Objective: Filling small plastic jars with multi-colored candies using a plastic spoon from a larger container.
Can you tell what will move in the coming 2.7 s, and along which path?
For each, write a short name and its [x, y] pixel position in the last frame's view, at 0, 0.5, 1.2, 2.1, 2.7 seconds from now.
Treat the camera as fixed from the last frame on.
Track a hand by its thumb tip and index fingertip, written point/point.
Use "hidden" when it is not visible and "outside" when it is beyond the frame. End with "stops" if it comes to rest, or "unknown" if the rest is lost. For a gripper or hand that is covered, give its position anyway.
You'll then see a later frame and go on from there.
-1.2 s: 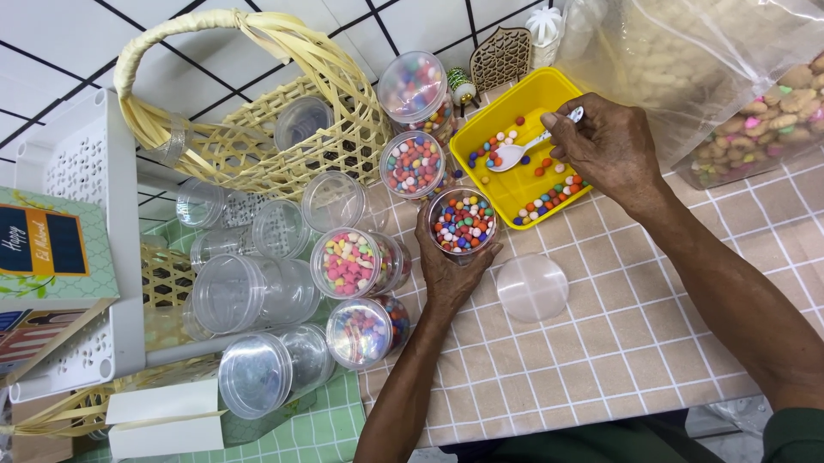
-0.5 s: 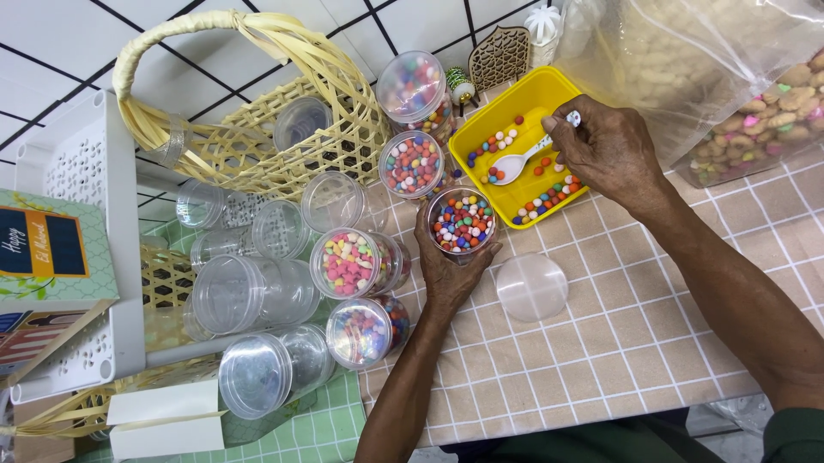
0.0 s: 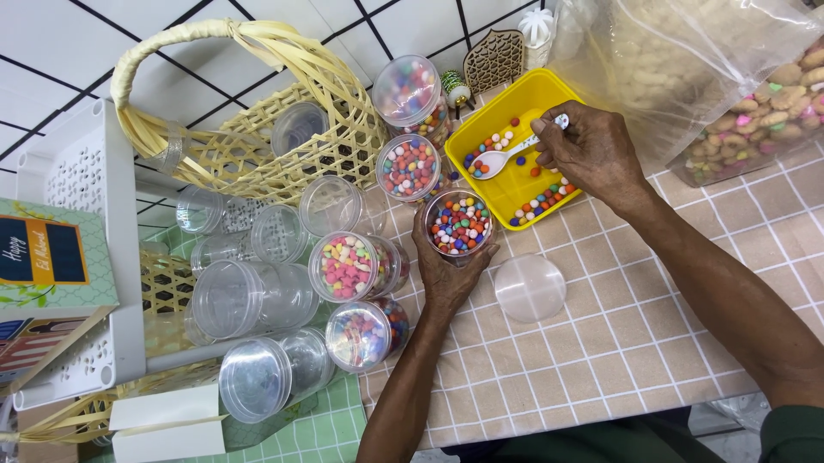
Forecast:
white plastic spoon: [515, 149] [514, 144] [513, 136] [477, 188] [580, 150]
spoonful of colorful round candies: [480, 166] [475, 162] [465, 154] hidden hidden
right hand: [545, 123]/[542, 127] [550, 110]/[550, 117] [553, 101]/[553, 105] [527, 199]/[517, 189] [590, 123]/[591, 126]

